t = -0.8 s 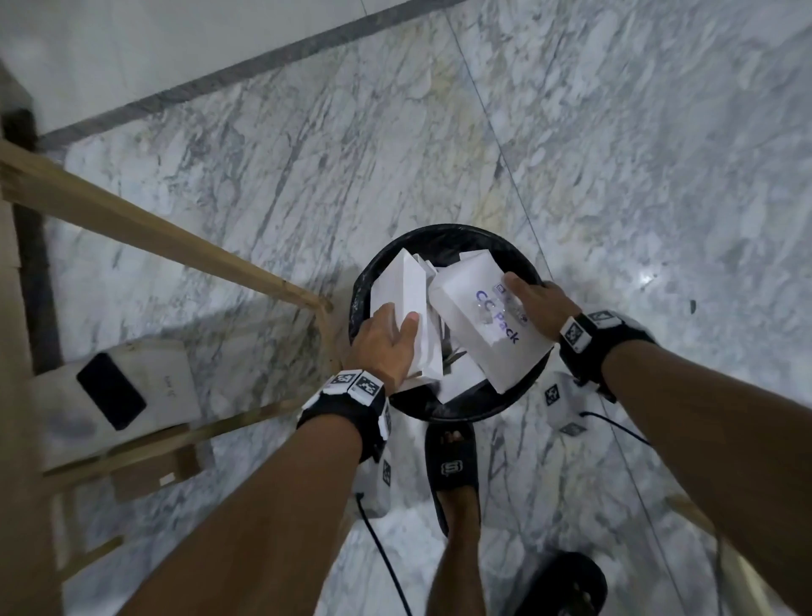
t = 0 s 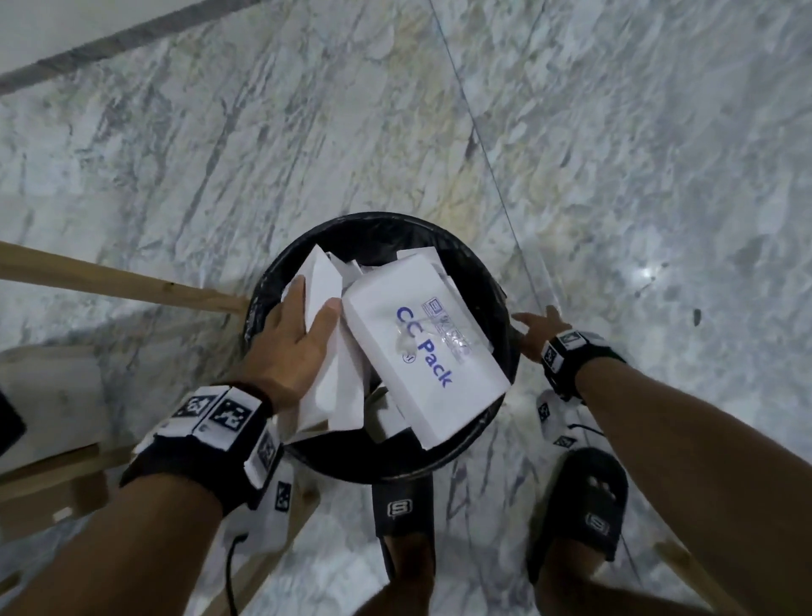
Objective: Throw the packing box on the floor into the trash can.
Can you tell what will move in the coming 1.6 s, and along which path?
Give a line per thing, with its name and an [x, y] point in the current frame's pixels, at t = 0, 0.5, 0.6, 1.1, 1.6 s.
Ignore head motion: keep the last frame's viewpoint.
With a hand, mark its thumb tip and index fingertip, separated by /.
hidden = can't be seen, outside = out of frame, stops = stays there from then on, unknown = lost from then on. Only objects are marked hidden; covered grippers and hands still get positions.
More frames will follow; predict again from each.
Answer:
plain white cardboard box: [324, 343] [336, 343] [337, 343] [312, 339] [291, 335]
clear plastic wrapper: [539, 290] [543, 309] [538, 306] [566, 272] [354, 358]
left hand: [334, 296]/[301, 272] [360, 297]/[315, 265] [361, 296]/[315, 267] [329, 341]/[298, 328] [302, 373]/[300, 370]
right hand: [513, 337]/[513, 313] [519, 333]/[528, 324] [521, 324]/[535, 320] [562, 303]/[573, 305] [371, 372]/[368, 349]

